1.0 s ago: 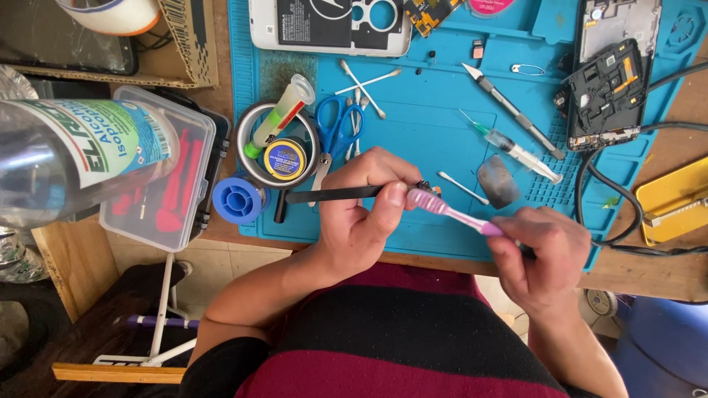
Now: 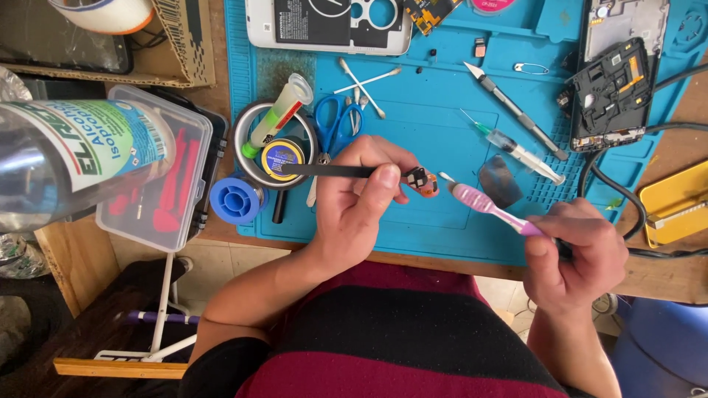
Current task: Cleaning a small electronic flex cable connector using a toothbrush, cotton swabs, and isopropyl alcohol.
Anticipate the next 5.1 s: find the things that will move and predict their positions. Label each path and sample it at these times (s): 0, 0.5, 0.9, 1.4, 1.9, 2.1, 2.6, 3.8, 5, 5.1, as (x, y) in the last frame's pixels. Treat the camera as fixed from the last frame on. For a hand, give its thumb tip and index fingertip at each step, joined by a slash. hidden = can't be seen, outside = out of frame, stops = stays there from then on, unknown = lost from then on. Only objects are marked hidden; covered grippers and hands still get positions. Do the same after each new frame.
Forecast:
pink and white toothbrush: (511, 220) (494, 223) (484, 220) (482, 221) (495, 210) (494, 214) (478, 227) (489, 202) (485, 223) (489, 216)
black tweezers: (343, 171) (349, 166) (350, 182) (350, 190) (355, 208) (354, 206) (349, 199) (388, 322) (350, 229) (352, 230)
small flex cable connector: (421, 180) (429, 172) (429, 172) (430, 174) (430, 182) (429, 184) (429, 180) (457, 235) (425, 188) (424, 187)
left hand: (392, 169)/(403, 182) (399, 164)/(405, 177) (402, 171)/(417, 178) (401, 176)/(421, 174) (409, 188)/(422, 184) (407, 189)/(418, 186) (406, 184)/(419, 179) (416, 277)/(427, 265) (392, 207)/(398, 212) (397, 208)/(401, 213)
right hand: (533, 241)/(539, 226) (513, 241)/(524, 228) (502, 237)/(514, 226) (498, 238)/(512, 231) (513, 229)/(517, 223) (512, 233)/(517, 228) (500, 243)/(514, 240) (448, 262)/(467, 249) (506, 245)/(495, 230) (512, 238)/(505, 226)

